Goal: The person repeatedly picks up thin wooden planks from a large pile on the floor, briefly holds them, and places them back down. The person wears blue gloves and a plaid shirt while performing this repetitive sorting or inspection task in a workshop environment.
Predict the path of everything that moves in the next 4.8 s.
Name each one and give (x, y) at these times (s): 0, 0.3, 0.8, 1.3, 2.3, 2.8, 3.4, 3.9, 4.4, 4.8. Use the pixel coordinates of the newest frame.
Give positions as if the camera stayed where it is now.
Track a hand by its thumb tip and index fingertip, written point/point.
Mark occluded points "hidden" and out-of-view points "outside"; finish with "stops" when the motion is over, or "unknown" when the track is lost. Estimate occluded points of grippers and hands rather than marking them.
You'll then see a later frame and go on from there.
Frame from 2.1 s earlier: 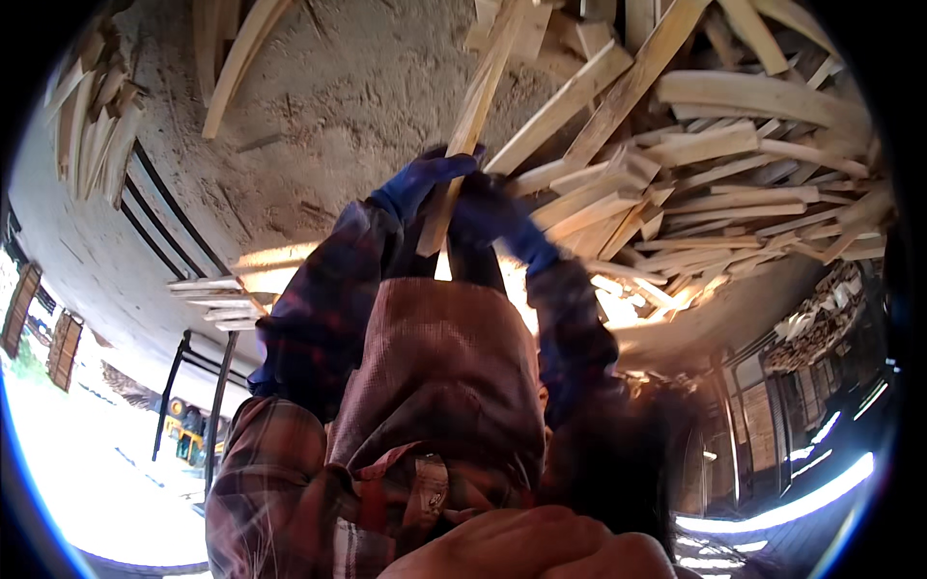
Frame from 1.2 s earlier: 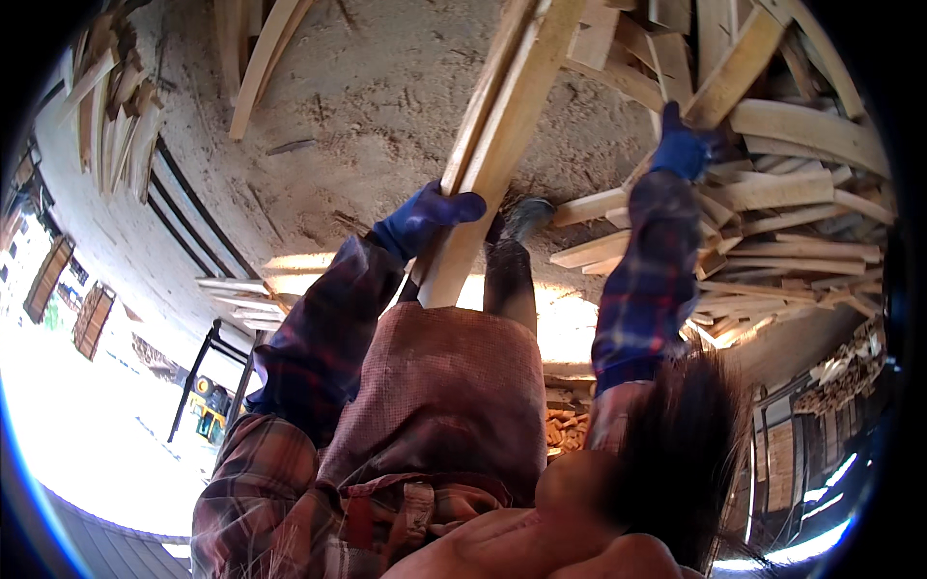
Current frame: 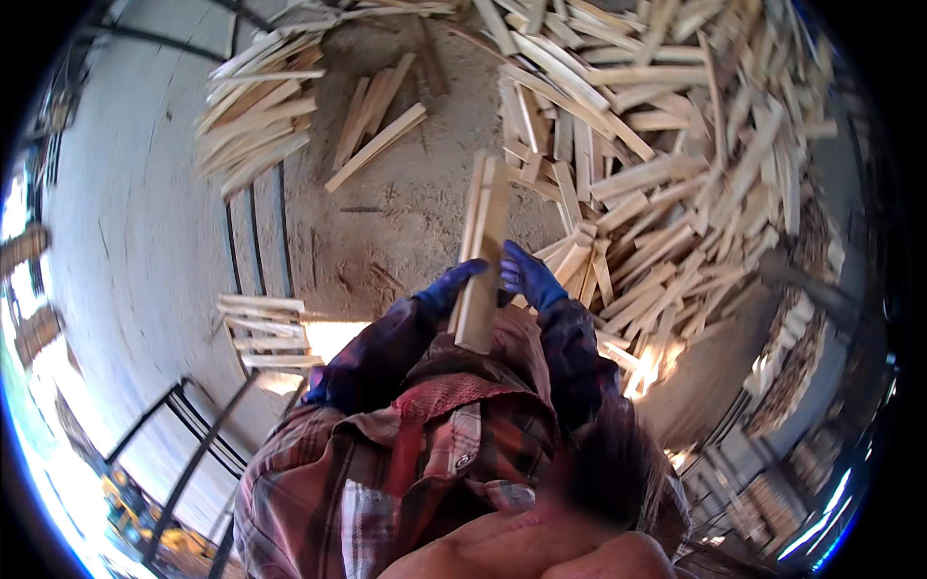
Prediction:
narrow pale wooden plank: (469, 239) (583, 401) outside hidden hidden hidden hidden hidden hidden hidden
flat pale wooden plank: (479, 246) (587, 407) outside hidden hidden hidden hidden hidden hidden hidden
broad tan wooden plank: (487, 253) (604, 437) outside hidden hidden hidden hidden hidden hidden hidden
dark bark strip: hidden hidden hidden hidden (458, 36) (457, 36) outside stops
thick pale wooden plank: hidden hidden hidden hidden (483, 27) (483, 35) outside (464, 16) (482, 13) (469, 27)
short pale wooden plank: hidden hidden hidden hidden (518, 18) (518, 18) (518, 18) (520, 8) outside outside
left hand: (486, 264)/(502, 281) (567, 433)/(558, 431) (562, 482)/(556, 469) (509, 336)/(506, 334) (453, 66)/(454, 77) (476, 41)/(486, 44) outside (477, 31)/(480, 38) (487, 30)/(488, 41) (474, 45)/(477, 59)
right hand: (508, 245)/(500, 247) (605, 397)/(595, 381) outside (564, 370)/(554, 358) (509, 77)/(518, 78) (487, 58)/(499, 44) (535, 16)/(524, 22) (509, 35)/(529, 28) (513, 21)/(520, 20) (546, 13)/(552, 14)

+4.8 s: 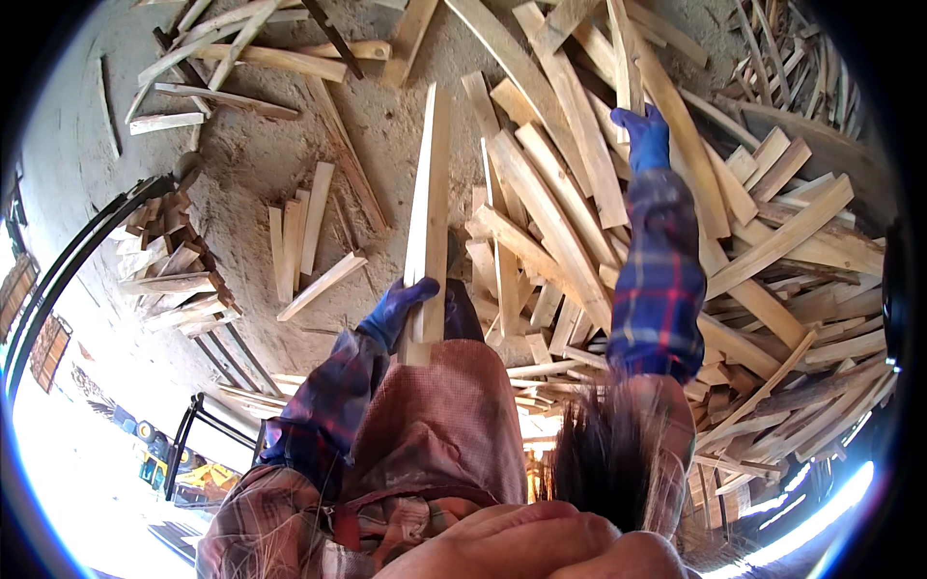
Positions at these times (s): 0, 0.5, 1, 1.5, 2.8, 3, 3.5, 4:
thick pale wooden plank: (427, 220) (411, 214) (404, 146) (387, 245) (359, 413) (402, 357) (425, 286) (447, 267)
short pale wooden plank: (568, 20) outside (642, 44) (654, 90) hidden hidden hidden hidden
slim pale wooden plank: (626, 65) (424, 205) (417, 143) (406, 224) (368, 395) (412, 336) (431, 271) (441, 258)
flat tan wooden plank: (574, 116) (574, 116) (574, 116) (574, 116) (574, 116) (548, 224) (505, 234) (431, 289)
left hand: (433, 283)/(441, 285) (441, 274)/(447, 275) (441, 233)/(440, 232) (414, 288)/(428, 291) (365, 419)/(383, 411) (409, 387)/(415, 377) (428, 320)/(431, 309) (439, 317)/(436, 305)
right hand: (615, 105)/(626, 97) (543, 16)/(561, 23) (646, 109)/(670, 85) (687, 191)/(711, 157) (457, 334)/(462, 332) (555, 258)/(589, 243) (504, 275)/(520, 255) (581, 153)/(617, 146)

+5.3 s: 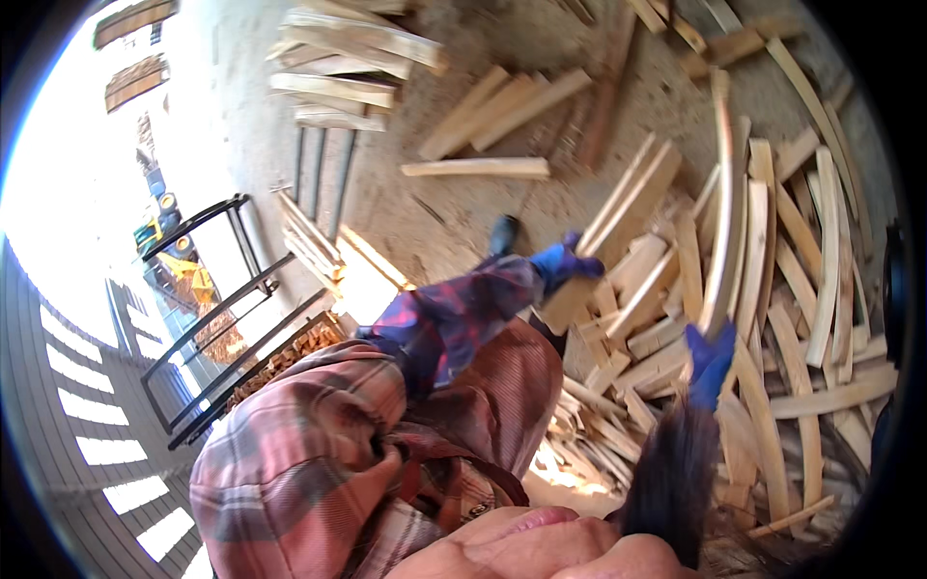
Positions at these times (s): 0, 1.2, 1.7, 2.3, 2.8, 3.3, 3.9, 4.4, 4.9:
thick pale wooden plank: (597, 224) (541, 241) (476, 268) (388, 411) (421, 557) (367, 565) hidden hidden hidden
slim pale wooden plank: (608, 232) (543, 243) (484, 272) (396, 420) (420, 555) (365, 563) hidden hidden hidden
flat tan wooden plank: (620, 232) (548, 242) (493, 276) (400, 425) (419, 554) (363, 561) hidden hidden hidden
smooth pale wooden plank: hidden (828, 246) (650, 226) (405, 431) (417, 553) (362, 559) hidden hidden hidden
straight light wooden plank: hidden hidden hidden hidden hidden hidden hidden (681, 386) (747, 313)
left hand: (599, 269)/(588, 241) (542, 252)/(544, 274) (489, 296)/(495, 288) (376, 447)/(410, 417) (380, 531)/(413, 536) (411, 511)/(421, 504) (390, 463)/(404, 459) (408, 338)/(422, 320) (501, 308)/(510, 303)
right hand: (690, 325)/(713, 311) (821, 306)/(842, 301) (640, 365)/(668, 342) (494, 431)/(476, 418) (408, 553)/(425, 543) (356, 568)/(367, 565) (377, 519)/(383, 507) (537, 411)/(551, 401) (709, 331)/(725, 339)

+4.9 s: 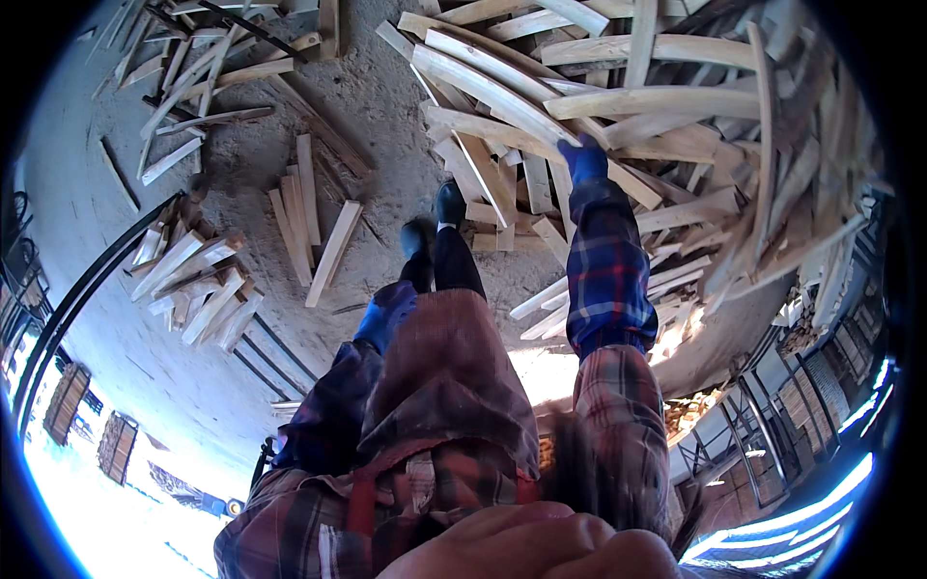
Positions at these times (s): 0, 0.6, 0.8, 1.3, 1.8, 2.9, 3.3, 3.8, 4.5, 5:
straight light wooden plank: (495, 96) (430, 131) (405, 167) (402, 209) (400, 234) (457, 565) (573, 565) (588, 533) (662, 570) hidden
wide light wooden plank: (652, 101) (652, 101) (652, 101) (635, 114) (647, 125) (473, 499) (579, 533) (608, 566) hidden hidden
left hand: (406, 293)/(414, 285) (457, 191)/(459, 196) (422, 226)/(428, 231) (408, 258)/(413, 263) (415, 278)/(420, 284) (447, 499)/(454, 483) (550, 519)/(549, 500) (572, 494)/(562, 480) (643, 477)/(649, 472) (579, 453)/(582, 448)
right hand: (562, 139)/(581, 128) (468, 191)/(469, 180) (521, 118)/(522, 121) (619, 88)/(638, 124) (627, 115)/(654, 138) (475, 475)/(457, 455) (580, 521)/(578, 506) (612, 563)/(612, 554) (661, 505)/(663, 496) (624, 437)/(619, 430)

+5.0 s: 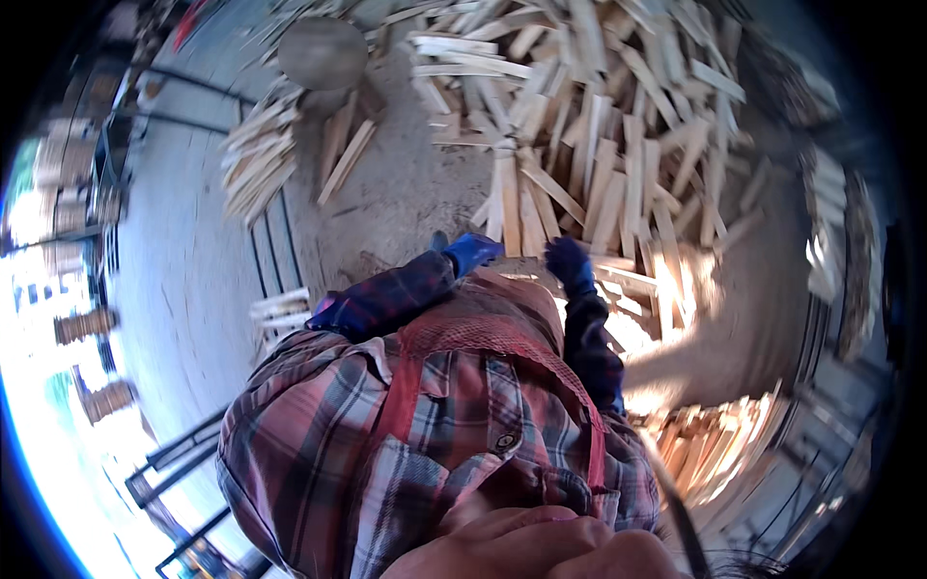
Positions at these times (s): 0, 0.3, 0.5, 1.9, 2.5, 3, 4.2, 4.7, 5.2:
rough-edged pale wooden plank: hidden hidden hidden (449, 94) (376, 107) (380, 99) (262, 152) (342, 120) (349, 128)
bark-covered wooden plank: hidden hidden hidden hidden (432, 80) (404, 89) (421, 80) stops
thin tan wooden plank: hidden hidden hidden hidden hidden hidden (379, 88) (358, 115) (364, 126)
left hand: (481, 255)/(486, 253) (379, 237)/(384, 229) (302, 211)/(310, 218) (409, 106)/(419, 114) (387, 108)/(391, 114) (383, 99)/(396, 106) (268, 153)/(271, 152) (346, 118)/(357, 122) (360, 129)/(370, 138)
right hand: (550, 253)/(541, 245) (443, 216)/(440, 223) (461, 199)/(462, 207) (485, 95)/(491, 90) (437, 88)/(430, 77) (401, 79)/(397, 89) (393, 89)/(399, 98) (373, 112)/(376, 118) (422, 91)/(438, 86)

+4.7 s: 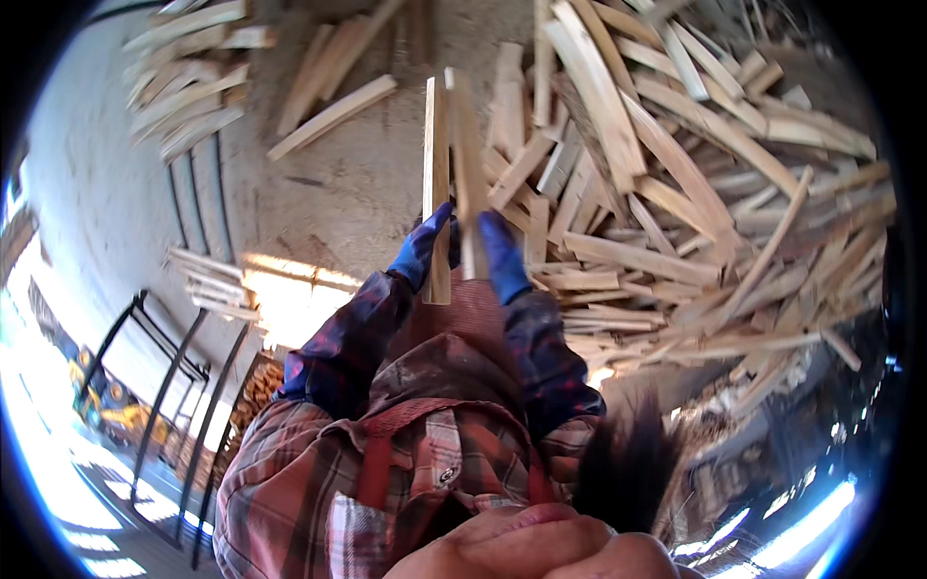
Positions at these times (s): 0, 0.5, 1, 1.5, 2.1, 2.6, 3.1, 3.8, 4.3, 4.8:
rough-edged pale wooden plank: (436, 188) (435, 154) (426, 170) (463, 173) (466, 168) (432, 246) (460, 198) (474, 170) (466, 168) (475, 157)
thin tan wooden plank: (466, 171) (458, 176) (448, 183) (451, 175) (456, 173) (419, 249) (446, 206) (460, 178) (456, 177) (464, 165)
wide smooth wooden plank: (598, 101) (598, 101) (560, 137) (466, 165) (455, 161) (400, 256) (428, 195) (461, 126) (452, 136) (468, 114)
narrow knotty wooden plank: hidden hidden (637, 128) (637, 128) (572, 161) (516, 185) (548, 62) (561, 62) hidden hidden
slender pale wooden slat: hidden hidden hidden hidden (568, 77) (568, 77) (568, 77) (568, 77) (568, 77) (581, 98)
left hand: (445, 212)/(455, 218) (451, 206)/(452, 216) (443, 226)/(447, 235) (435, 214)/(430, 217) (437, 200)/(447, 216) (412, 263)/(430, 274) (434, 232)/(449, 243) (447, 218)/(451, 221) (450, 215)/(454, 219) (455, 192)/(460, 204)
right hand: (491, 222)/(485, 215) (573, 175)/(594, 182) (541, 230)/(539, 230) (544, 195)/(557, 191) (572, 189)/(556, 192) (512, 248)/(517, 249) (555, 101)/(553, 110) (550, 87)/(549, 97) outside (563, 148)/(590, 136)

